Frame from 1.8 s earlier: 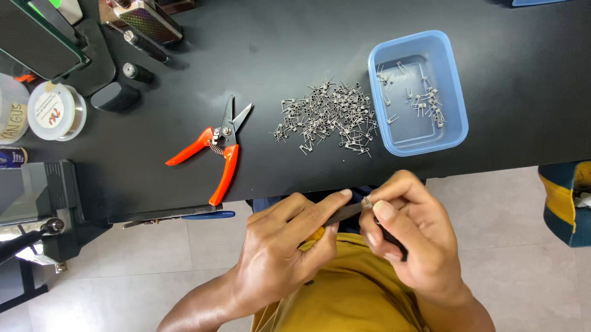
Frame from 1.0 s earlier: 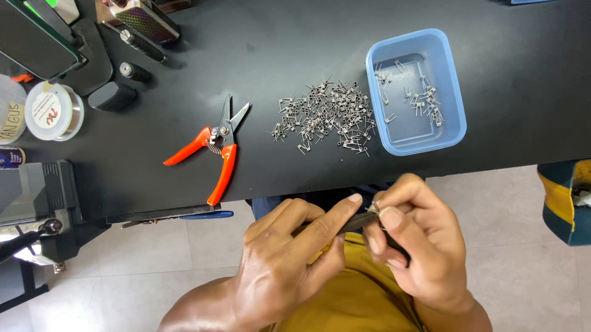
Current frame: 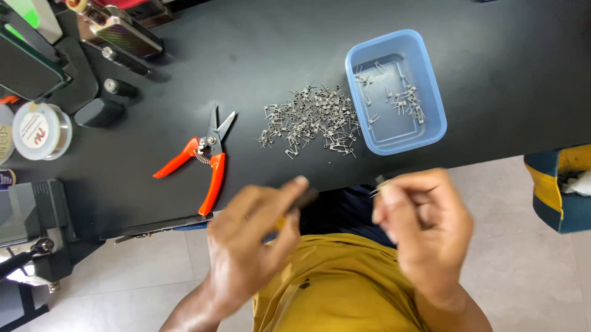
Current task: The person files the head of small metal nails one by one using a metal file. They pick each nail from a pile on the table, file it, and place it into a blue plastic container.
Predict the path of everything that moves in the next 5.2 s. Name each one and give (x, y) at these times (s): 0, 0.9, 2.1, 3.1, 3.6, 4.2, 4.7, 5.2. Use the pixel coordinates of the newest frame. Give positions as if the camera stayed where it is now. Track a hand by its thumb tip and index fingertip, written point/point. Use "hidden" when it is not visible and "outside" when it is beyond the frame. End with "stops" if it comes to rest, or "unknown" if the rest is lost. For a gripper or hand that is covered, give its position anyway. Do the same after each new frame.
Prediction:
yellow-handled metal filing tool: (294, 208) (282, 205) (314, 232) (330, 233) (323, 228) (278, 162) (274, 158) (270, 177)
thin metal rod with black handle: (381, 183) (322, 202) (377, 239) (380, 240) (386, 231) (405, 162) (322, 177) (315, 180)
small coiled metal nail: hidden (316, 207) (352, 214) (363, 215) (361, 209) hidden hidden hidden
left hand: (289, 208)/(301, 181) (308, 207)/(305, 204) (312, 227)/(326, 200) (318, 230)/(334, 207) (304, 222)/(327, 199) (286, 161)/(280, 151) (280, 154)/(272, 150) (292, 170)/(293, 174)
right hand: (387, 189)/(387, 193) (323, 211)/(319, 195) (365, 213)/(358, 216) (372, 212)/(368, 219) (367, 215)/(379, 209) (410, 167)/(417, 130) (326, 181)/(312, 162) (323, 185)/(308, 160)

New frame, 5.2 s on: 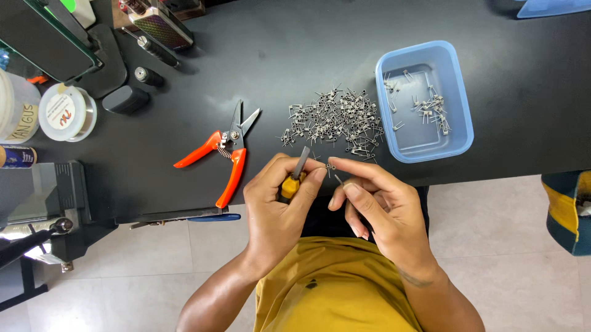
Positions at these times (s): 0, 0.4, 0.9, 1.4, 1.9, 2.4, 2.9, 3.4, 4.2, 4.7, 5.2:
yellow-handled metal filing tool: (295, 175) (296, 184) (304, 193) (340, 209) (346, 229) (342, 223) (353, 228) (349, 231) (300, 195) (306, 183) (326, 204)
thin metal rod with black handle: (340, 182) (345, 182) (351, 204) (408, 223) (411, 236) (383, 205) (385, 215) (404, 241) (424, 183) (346, 187) (396, 209)
small coiled metal nail: (329, 168) (326, 169) (343, 200) (370, 190) (379, 206) (378, 202) (382, 212) (386, 217) (420, 184) hidden hidden
small coiled metal nail: hidden hidden (317, 157) (317, 157) (317, 157) (317, 157) (317, 157) (317, 157) (317, 157) (338, 179) (362, 186)
left hand: (318, 170)/(319, 174) (318, 172)/(318, 170) (335, 197)/(334, 204) (339, 213)/(352, 181) (343, 228)/(355, 199) (347, 224)/(353, 192) (340, 224)/(359, 199) (328, 221)/(358, 205) (303, 189)/(309, 166) (329, 182)/(330, 184) (338, 209)/(338, 177)
right hand: (349, 186)/(333, 161) (353, 189)/(340, 163) (360, 211)/(349, 193) (378, 198)/(382, 189) (391, 214)/(398, 206) (389, 212)/(380, 201) (394, 220)/(388, 214) (395, 210)/(392, 225) (432, 187)/(429, 189) (354, 194)/(351, 193) (368, 194)/(371, 187)

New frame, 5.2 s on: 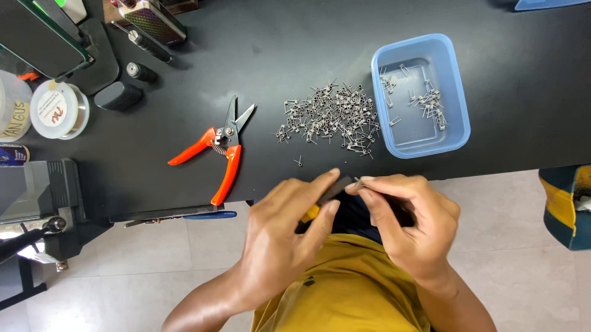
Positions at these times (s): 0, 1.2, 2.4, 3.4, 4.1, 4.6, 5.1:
yellow-handled metal filing tool: (321, 200) (333, 226) (348, 224) (299, 167) (318, 217) (337, 209) (331, 225)
thin metal rod with black handle: (392, 205) (395, 238) (400, 237) (391, 170) (361, 198) (405, 224) (393, 235)
small coiled metal nail: (358, 182) (372, 208) (385, 212) hidden hidden hidden hidden
small coiled metal nail: (298, 161) (298, 161) (298, 161) hidden (356, 195) (370, 187) (372, 207)
left hand: (334, 205)/(334, 172) (338, 227)/(349, 198) (333, 218)/(356, 200) (299, 166)/(298, 159) (333, 209)/(338, 194) (338, 211)/(347, 176) (334, 225)/(351, 195)
right hand: (365, 189)/(368, 182) (385, 211)/(379, 212) (392, 205)/(386, 216) (397, 179)/(393, 151) (366, 199)/(358, 188) (375, 193)/(382, 185) (388, 207)/(378, 208)

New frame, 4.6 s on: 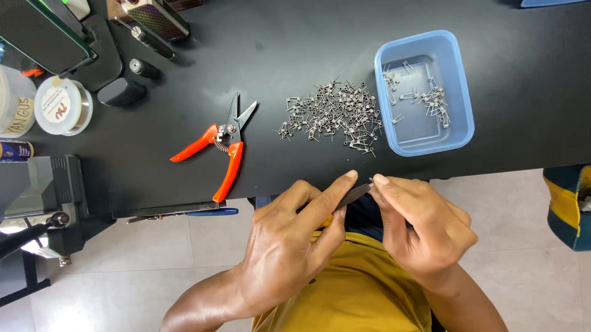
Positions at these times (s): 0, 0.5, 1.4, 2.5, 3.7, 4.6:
yellow-handled metal filing tool: (338, 207) (332, 222) (350, 223) (330, 223) (286, 182) (333, 214)
thin metal rod with black handle: (406, 221) (395, 233) (381, 208) (435, 234) (330, 190) (402, 222)
small coiled metal nail: (371, 184) (374, 204) (380, 205) (397, 201) hidden hidden
small coiled metal nail: hidden hidden hidden hidden (325, 187) (369, 191)
left hand: (339, 208)/(349, 174) (335, 223)/(352, 193) (339, 217)/(359, 193) (320, 216)/(345, 193) (318, 186)/(321, 182) (335, 214)/(345, 182)
right hand: (376, 190)/(384, 182) (389, 205)/(379, 206) (388, 212)/(386, 208) (404, 204)/(401, 209) (334, 194)/(333, 192) (376, 198)/(382, 189)

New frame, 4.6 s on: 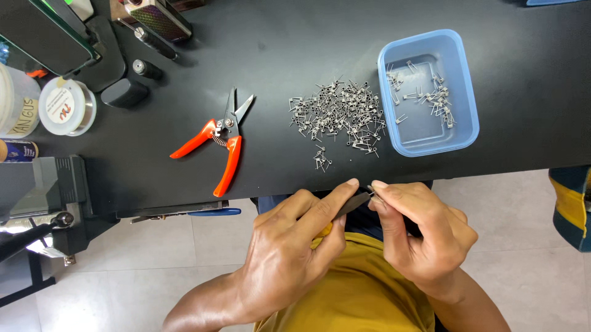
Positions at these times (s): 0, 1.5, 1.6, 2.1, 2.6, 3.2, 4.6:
yellow-handled metal filing tool: (336, 216) (351, 227) (350, 230) (345, 225) (300, 171) (299, 191) (338, 219)
thin metal rod with black handle: (406, 224) (400, 238) (403, 237) (411, 233) (428, 164) (341, 194) (398, 234)
small coiled metal nail: (373, 193) (383, 211) (386, 212) (382, 207) hidden hidden hidden
small coiled metal nail: hidden hidden hidden hidden hidden (333, 191) (376, 202)
left hand: (338, 215)/(349, 184) (342, 224)/(361, 200) (339, 226)/(358, 203) (328, 216)/(354, 194) (306, 168)/(305, 158) (326, 191)/(322, 200) (342, 218)/(356, 190)
right hand: (380, 199)/(386, 191) (396, 210)/(390, 213) (395, 204)/(385, 218) (388, 211)/(394, 208) (433, 172)/(444, 132) (346, 203)/(333, 184) (390, 205)/(382, 207)

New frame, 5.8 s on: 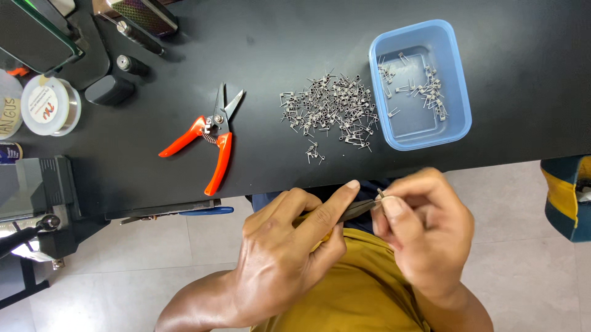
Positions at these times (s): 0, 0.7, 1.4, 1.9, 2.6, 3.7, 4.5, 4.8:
yellow-handled metal filing tool: (341, 217) (303, 176) (325, 188) (327, 185) (337, 203) (341, 216) (349, 219) (347, 218)
thin metal rod with black handle: (382, 196) (416, 157) (374, 203) (410, 194) (416, 212) (389, 196) (404, 230) (417, 227)
small coiled metal nail: hidden hidden hidden (374, 166) (376, 180) (386, 191) (389, 205) (389, 199)
left hand: (331, 212)/(351, 186) (306, 171)/(314, 156) (340, 178)/(335, 157) (341, 188)/(343, 153) (339, 205)/(353, 169) (335, 214)/(354, 185) (330, 209)/(358, 189) (328, 209)/(355, 185)
right hand: (388, 198)/(389, 201) (419, 166)/(425, 128) (366, 174)/(342, 147) (385, 170)/(382, 156) (387, 186)/(384, 177) (399, 203)/(393, 193) (397, 200)/(392, 207) (395, 207)/(407, 199)

